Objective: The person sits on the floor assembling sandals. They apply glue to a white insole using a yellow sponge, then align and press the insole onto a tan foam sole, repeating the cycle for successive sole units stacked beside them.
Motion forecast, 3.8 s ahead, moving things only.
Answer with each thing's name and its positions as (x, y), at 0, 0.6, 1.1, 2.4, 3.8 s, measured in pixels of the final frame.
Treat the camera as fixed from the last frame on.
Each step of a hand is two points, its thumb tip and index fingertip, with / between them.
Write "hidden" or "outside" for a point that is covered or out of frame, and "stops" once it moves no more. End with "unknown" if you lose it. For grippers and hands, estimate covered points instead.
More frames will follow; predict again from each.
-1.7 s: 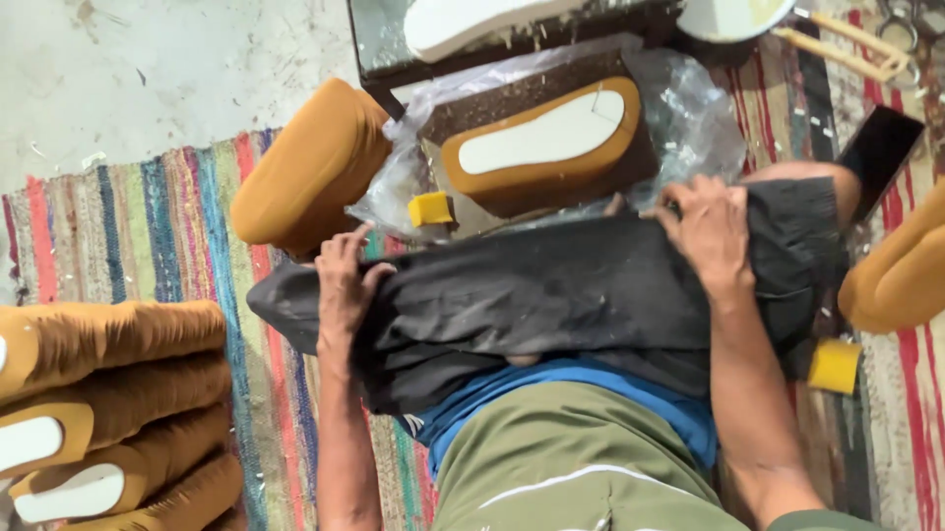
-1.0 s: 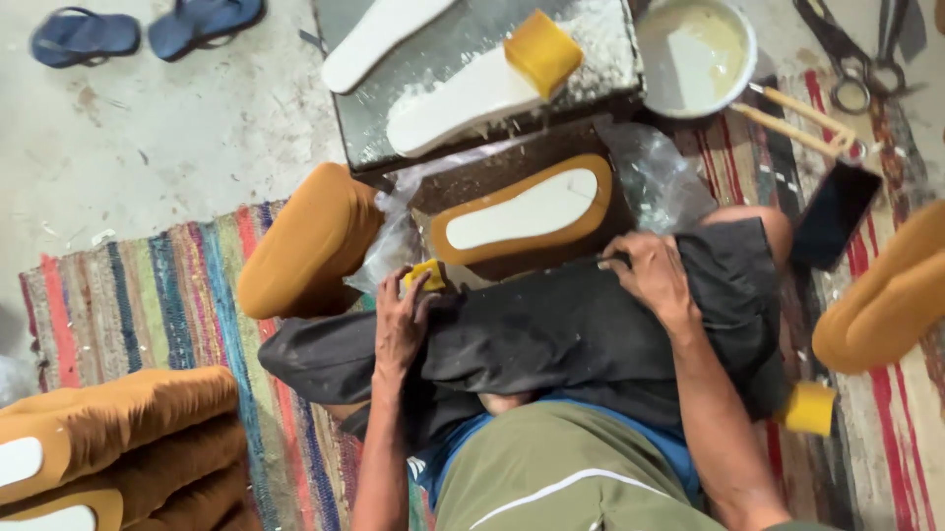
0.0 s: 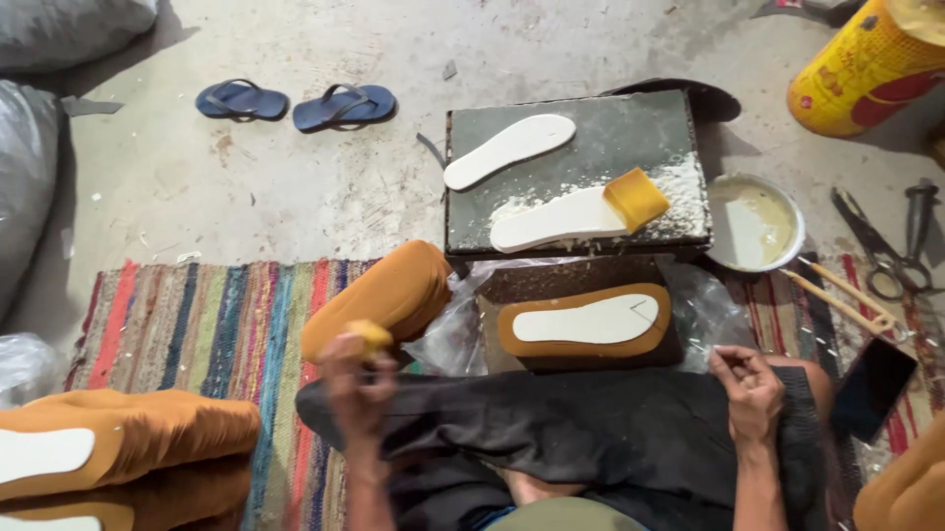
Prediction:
small yellow sponge block: (368, 339) (309, 304) stops
tan foam sole: (369, 299) (369, 299) (365, 304) (508, 346) (586, 331)
left hand: (377, 355)/(357, 335) (315, 352)/(287, 344) (309, 344)/(294, 350) (462, 409)/(490, 383) (506, 341)/(500, 330)
right hand: (715, 358)/(720, 348) (712, 360)/(712, 354) (703, 352)/(706, 350) (521, 393)/(554, 319) (648, 315)/(660, 303)

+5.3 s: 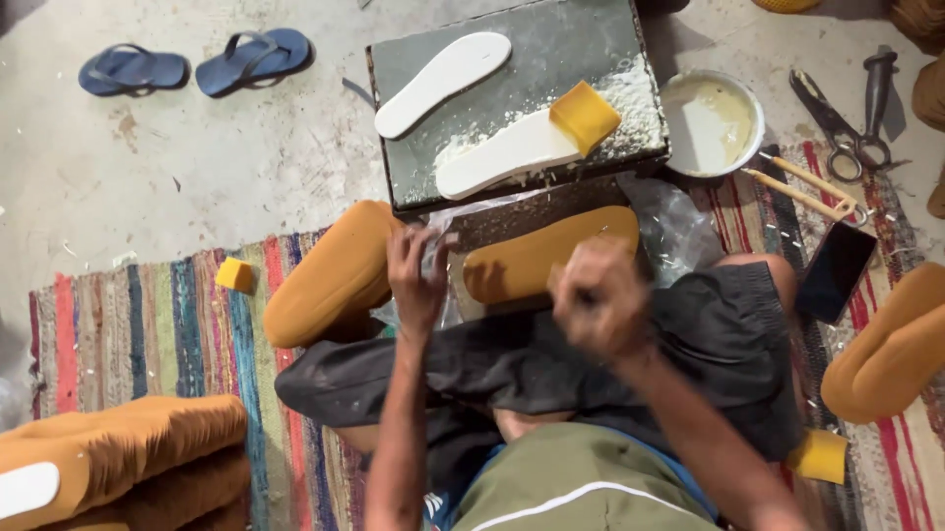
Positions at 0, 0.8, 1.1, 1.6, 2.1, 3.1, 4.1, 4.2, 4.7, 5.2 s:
yellow glue sponge: (585, 117) (678, 139) (720, 88) (581, 112) (613, 98) (510, 166) (591, 136) (622, 141) (632, 78) (566, 145)
white insole: (511, 153) (510, 153) (509, 141) (521, 150) (528, 141) (543, 132) (522, 131) (515, 138) (518, 129) (475, 195)
left hand: (448, 247)/(436, 231) (444, 207)/(434, 199) (443, 199)/(433, 189) (464, 208)/(465, 202) (462, 206)/(460, 195) (454, 195)/(465, 173) (445, 178)/(439, 179) (443, 177)/(438, 180) (453, 169)/(453, 171) (372, 249)/(367, 229)
right hand: (559, 275)/(572, 279) (698, 141)/(709, 121) (722, 116)/(745, 81) (586, 142)/(584, 134) (613, 129)/(609, 92) (519, 197)/(501, 160) (601, 168)/(577, 139) (629, 171)/(611, 138) (634, 105)/(638, 72) (563, 164)/(572, 117)

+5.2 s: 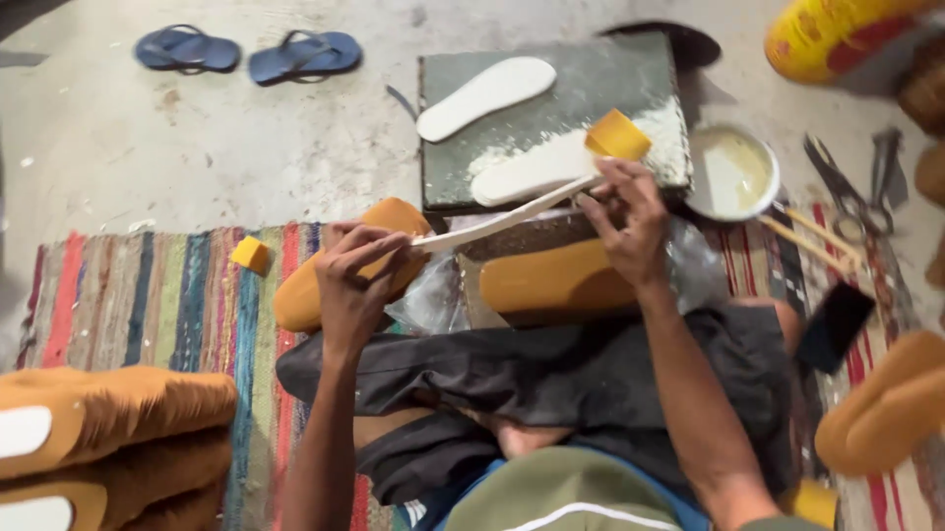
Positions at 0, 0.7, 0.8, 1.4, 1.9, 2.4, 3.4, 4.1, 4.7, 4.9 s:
tan foam sole: (328, 271) (328, 271) (328, 271) (328, 271) (328, 271) (328, 271) (518, 363) (574, 287) (553, 300) (554, 295)
white insole: (509, 218) (556, 303) (552, 298) (547, 299) (548, 297) (553, 294) (553, 294) hidden hidden hidden
left hand: (406, 254)/(405, 235) (478, 309)/(459, 279) (472, 306)/(454, 281) (479, 307)/(460, 289) (481, 309)/(461, 295) (427, 291)/(425, 283) (485, 386)/(503, 359) (483, 291)/(483, 282) (470, 298)/(464, 292) (442, 313)/(436, 299)
right hand: (589, 203)/(602, 163) (631, 283)/(642, 266) (623, 284)/(638, 267) (607, 317)/(581, 291) (592, 345)/(551, 302) (573, 359)/(562, 348) (542, 375)/(548, 329) (637, 283)/(643, 271) (609, 286)/(627, 282) (636, 294)/(654, 289)

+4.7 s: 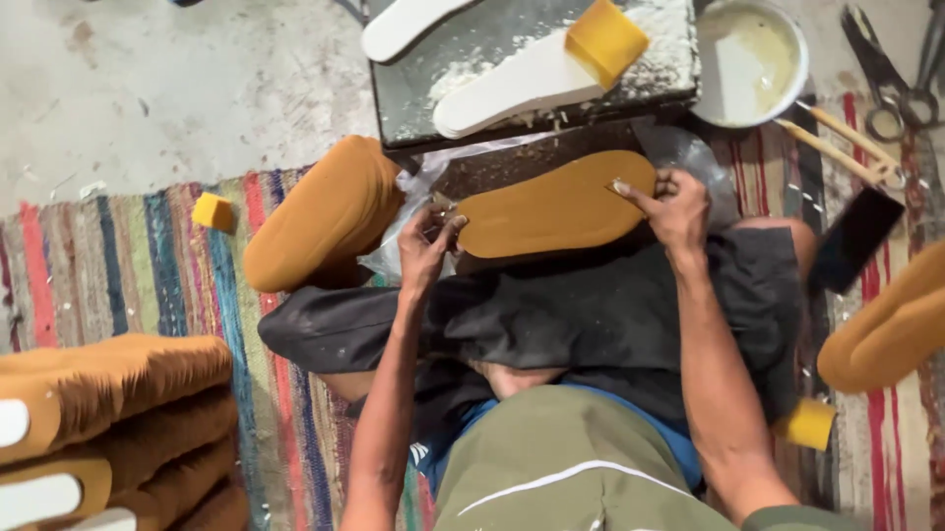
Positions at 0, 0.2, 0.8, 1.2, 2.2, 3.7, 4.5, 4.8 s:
yellow glue sponge: (605, 41) (605, 41) (605, 41) (605, 41) (759, 10) outside (471, 141) (526, 68)
white insole: (517, 84) (517, 84) (517, 84) (517, 84) (538, 60) (525, 51) (561, 51) (553, 27)
left hand: (459, 215)/(452, 207) (429, 235)/(420, 220) (379, 367)/(380, 340) (359, 413)/(373, 383) (466, 124)/(453, 95) (457, 117)/(463, 111) (558, 23)/outside (441, 138)/(451, 94)
right hand: (616, 184)/(637, 176) (648, 190)/(669, 181) (561, 350)/(554, 336) (567, 370)/(563, 362) (755, 22)/(767, 23) (630, 21)/outside (450, 179)/(450, 159) (528, 99)/(522, 59)

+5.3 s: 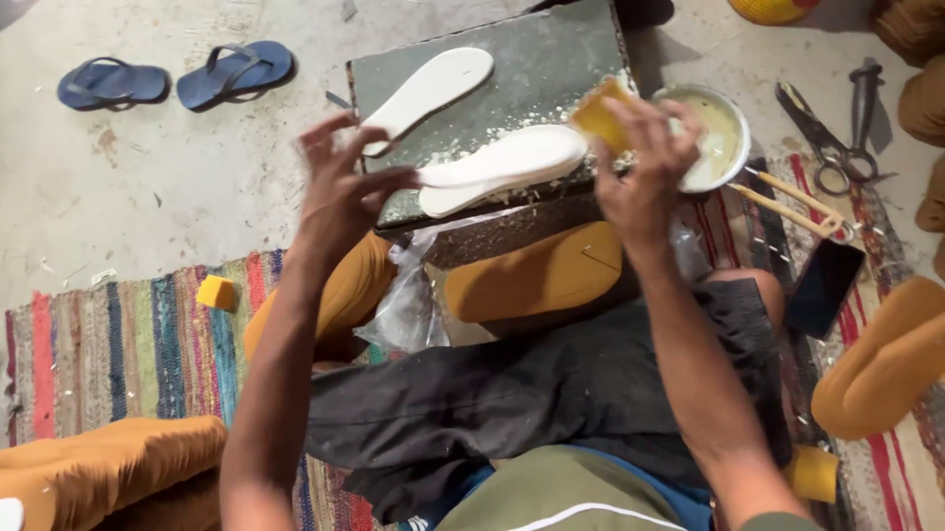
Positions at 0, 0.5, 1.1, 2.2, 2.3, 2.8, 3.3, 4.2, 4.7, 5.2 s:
yellow glue sponge: (605, 117) (560, 156) stops
tan foam sole: (337, 292) (337, 292) (337, 292) (337, 292) (337, 292) (337, 292) (322, 284) (303, 302) (494, 373) (544, 284)
white insole: (505, 159) (443, 275) (538, 282) (527, 283) (527, 281) (526, 284) (536, 274) (536, 274) (536, 274) hidden
left hand: (408, 186)/(413, 180) (369, 325)/(360, 314) (453, 309)/(423, 279) (461, 297)/(437, 282) (461, 298)/(438, 284) (457, 309)/(454, 264) (275, 322)/(256, 332) (247, 327)/(254, 323) (428, 355)/(425, 339) (458, 300)/(454, 281)
right hand: (592, 138)/(610, 103) (545, 248)/(549, 217) (619, 254)/(634, 234) (576, 326)/(531, 285) (578, 326)/(530, 282) (574, 326)/(534, 285) (467, 401)/(454, 403) (511, 386)/(497, 376) (565, 361)/(571, 344) (606, 259)/(611, 244)

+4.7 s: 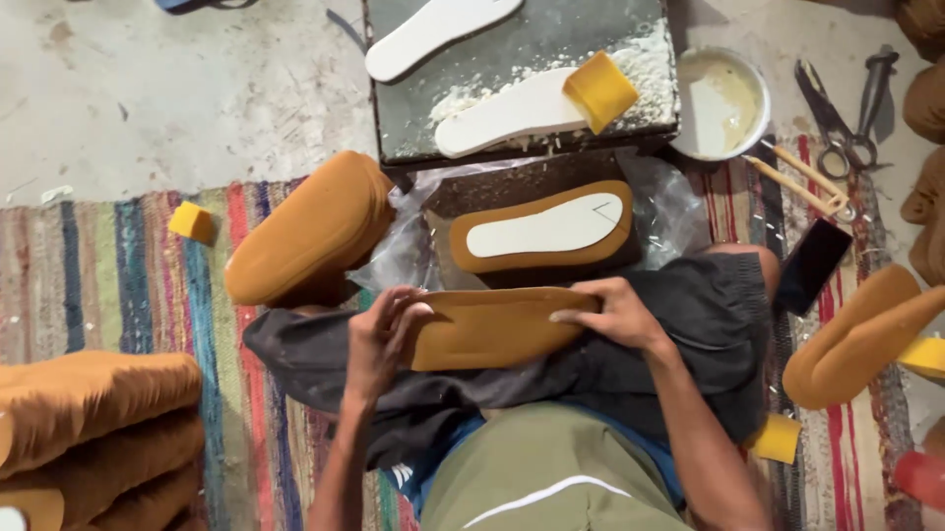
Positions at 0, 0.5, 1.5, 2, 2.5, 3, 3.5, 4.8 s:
yellow glue sponge: (600, 91) (600, 91) (618, 88) (700, 109) (504, 98) (552, 77) hidden (581, 79)
tan foam sole: (495, 327) (550, 239) (550, 226) stops
white insole: (514, 112) (514, 112) (531, 105) (517, 109) (537, 102) (508, 114) (543, 118) (409, 140)
left hand: (419, 308)/(417, 292) (453, 253)/(449, 233) (458, 163)/(453, 138) (438, 170)/(432, 146) (442, 161)/(452, 161) (454, 182)/(447, 172) (559, 92)/(629, 27) (318, 191)/(307, 168)
right hand: (559, 320)/(565, 304) (608, 217)/(613, 202) (616, 106)/(632, 78) (685, 121)/(713, 92) (514, 124)/(499, 98) (552, 108)/(540, 81) (457, 194)/(453, 164) (558, 125)/(561, 76)

